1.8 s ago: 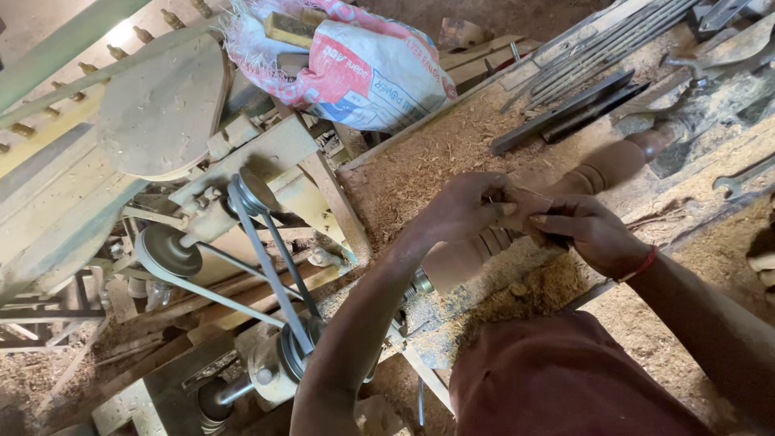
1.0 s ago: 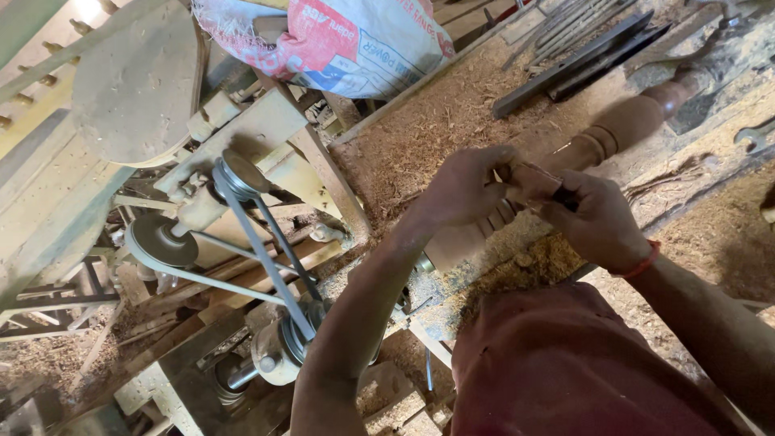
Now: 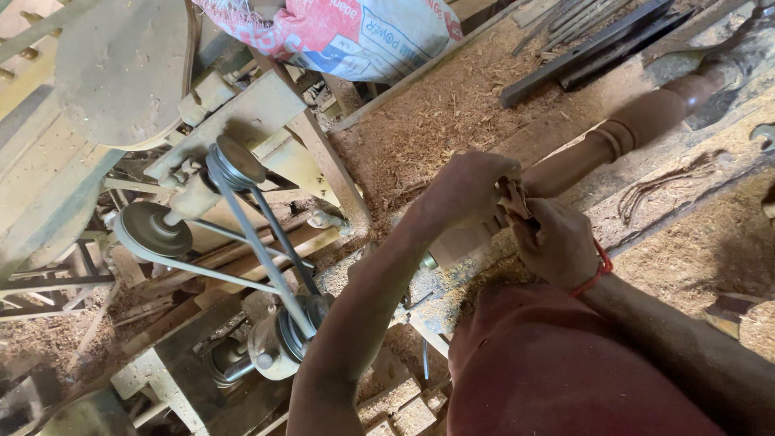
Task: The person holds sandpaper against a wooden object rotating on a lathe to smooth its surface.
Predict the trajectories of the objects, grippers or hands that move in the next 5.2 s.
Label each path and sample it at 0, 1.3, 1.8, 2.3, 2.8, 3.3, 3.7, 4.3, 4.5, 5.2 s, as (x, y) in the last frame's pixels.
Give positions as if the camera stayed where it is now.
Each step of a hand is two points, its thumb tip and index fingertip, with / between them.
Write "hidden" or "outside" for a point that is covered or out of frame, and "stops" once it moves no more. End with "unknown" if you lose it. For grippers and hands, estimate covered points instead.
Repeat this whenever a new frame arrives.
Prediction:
left hand: (495, 201)/(515, 182) (503, 201)/(509, 188) (502, 202)/(505, 188) (501, 206)/(506, 188) (504, 196)/(504, 188) (502, 196)/(498, 184) (507, 188)/(498, 182) (501, 194)/(504, 187) (497, 193)/(503, 186) (500, 197)/(496, 190)
right hand: (515, 219)/(520, 209) (512, 211)/(510, 192) (517, 215)/(510, 189) (520, 217)/(515, 188) (522, 215)/(514, 185) (523, 208)/(514, 179) (527, 207)/(514, 187) (522, 214)/(518, 190) (524, 220)/(516, 184) (517, 213)/(509, 191)

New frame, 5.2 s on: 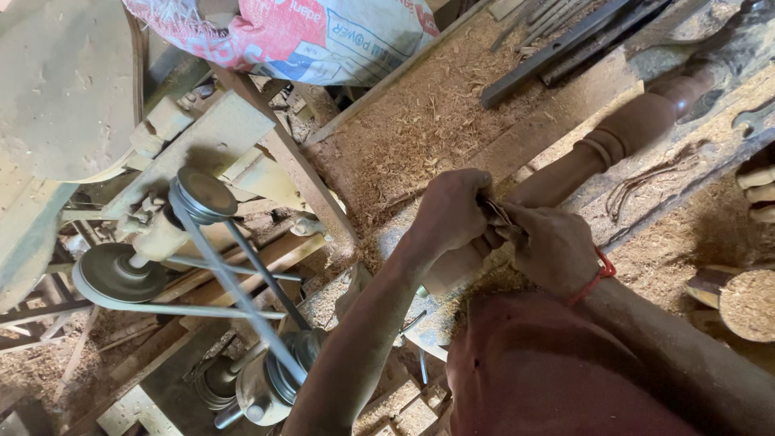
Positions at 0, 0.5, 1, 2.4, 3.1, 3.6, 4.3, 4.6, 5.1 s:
folded reddish-brown sandpaper: (499, 216) (523, 214) (654, 256) (646, 269) (579, 292) (570, 326) (556, 261) (535, 227) (508, 223)
left hand: (488, 212)/(484, 206) (513, 211)/(504, 205) (492, 244)/(509, 219) (646, 297)/(640, 279) (572, 315)/(566, 305) (552, 333)/(565, 323) (535, 258)/(553, 260) (520, 223)/(529, 221) (492, 206)/(502, 211)
right hand: (507, 229)/(497, 205) (528, 237)/(518, 211) (653, 278)/(649, 248) (647, 289)/(621, 283) (590, 277)/(569, 275) (573, 325)/(580, 315) (570, 271)/(570, 259) (547, 247)/(546, 228) (515, 236)/(516, 217)

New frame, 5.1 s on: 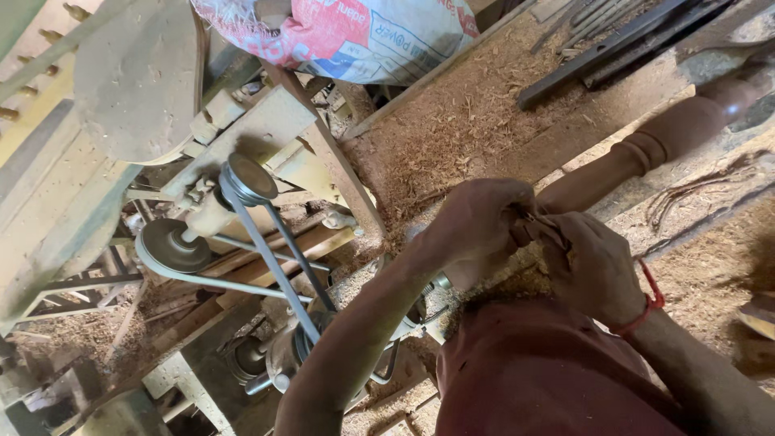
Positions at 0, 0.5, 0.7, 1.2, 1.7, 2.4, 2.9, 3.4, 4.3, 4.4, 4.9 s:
folded reddish-brown sandpaper: (535, 228) (528, 227) (522, 224) (506, 215) (492, 213) (489, 205) (482, 205) (483, 202) (479, 203) stops
left hand: (520, 209)/(529, 215) (507, 215)/(519, 212) (510, 218)/(518, 210) (502, 221)/(520, 207) (477, 203)/(494, 204) (479, 193)/(491, 198) (478, 195)/(488, 198) (478, 193)/(487, 197) (476, 197)/(482, 197) (474, 198)/(481, 197) (471, 195)/(474, 196)
right hand: (542, 242)/(544, 222) (537, 241)/(542, 231) (536, 247)/(537, 221) (516, 249)/(509, 220) (501, 233)/(509, 209) (498, 227)/(512, 209) (486, 229)/(505, 214) (498, 226)/(507, 209) (496, 234)/(507, 224) stops

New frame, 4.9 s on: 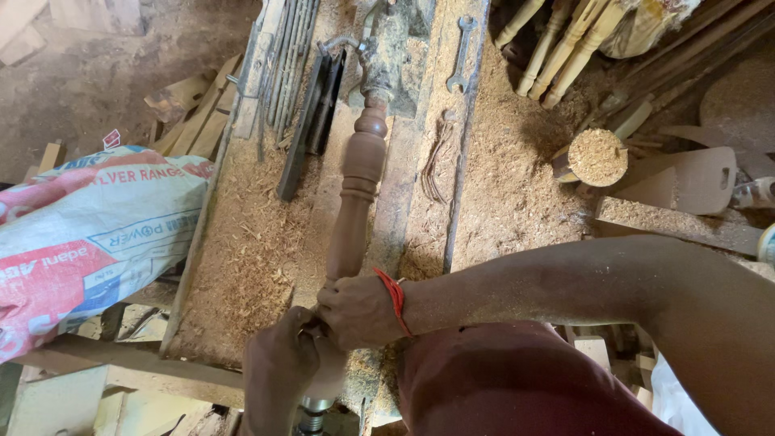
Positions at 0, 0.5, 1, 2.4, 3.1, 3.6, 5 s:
folded reddish-brown sandpaper: (314, 326) (309, 328) (309, 322) (304, 317) (303, 312) (308, 315) (337, 294)
left hand: (309, 324)/(313, 320) (304, 329)/(311, 324) (299, 326)/(309, 315) (295, 324)/(305, 312) (294, 314)/(303, 313) (305, 313)/(310, 309) (337, 306)/(326, 272)
right hand: (353, 337)/(351, 320) (358, 338)/(360, 324) (354, 331)/(349, 312) (340, 325)/(342, 313) (347, 322)/(342, 307) (345, 319)/(345, 313) (349, 309)/(338, 287)

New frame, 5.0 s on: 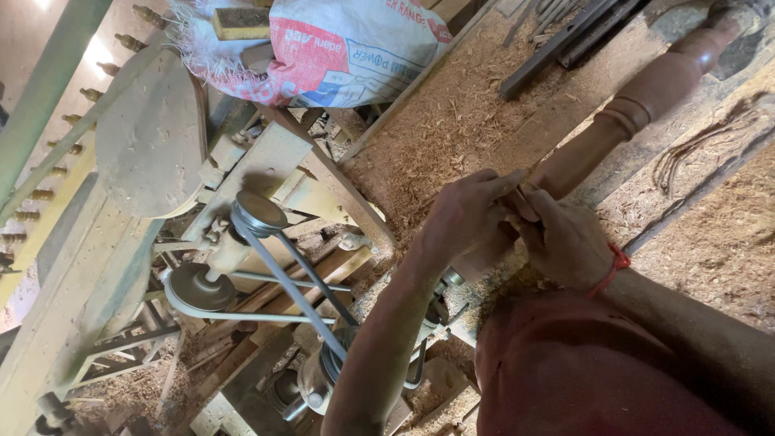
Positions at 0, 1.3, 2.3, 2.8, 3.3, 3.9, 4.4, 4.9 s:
folded reddish-brown sandpaper: (518, 202) (515, 198) (474, 189) (476, 189) (472, 192) (472, 188) (469, 187) (465, 186)
left hand: (511, 213)/(526, 177) (506, 196)/(520, 180) (490, 194)/(495, 153) (471, 190)/(482, 162) (461, 197)/(479, 163) (455, 196)/(480, 161) (457, 195)/(477, 162) (448, 194)/(467, 168)
right hand: (518, 223)/(523, 197) (517, 224)/(515, 195) (488, 236)/(485, 188) (486, 222)/(489, 192) (488, 222)/(486, 191) (488, 217)/(487, 191) (484, 214)/(482, 193) (481, 212)/(482, 192)

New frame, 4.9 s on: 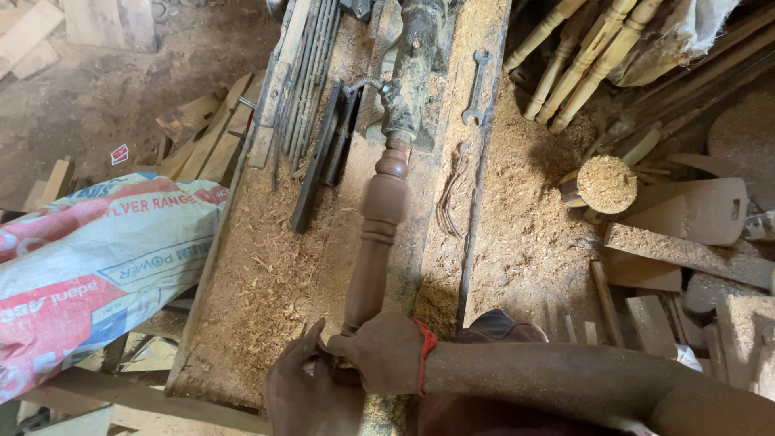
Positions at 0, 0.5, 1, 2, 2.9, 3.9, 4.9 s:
folded reddish-brown sandpaper: (326, 350) (326, 343) (323, 330) (362, 331) (364, 333) (368, 342) (368, 343)
left hand: (318, 361)/(320, 325) (318, 351)/(321, 321) (310, 333)/(313, 304) (349, 349)/(347, 325) (352, 350)/(336, 325) (357, 354)/(357, 347) (370, 370)/(366, 338)
right hand: (349, 373)/(340, 353) (352, 364)/(334, 345) (351, 350)/(338, 334) (379, 331)/(363, 330) (384, 326)/(389, 321) (384, 353)/(369, 338) (378, 361)/(373, 345)

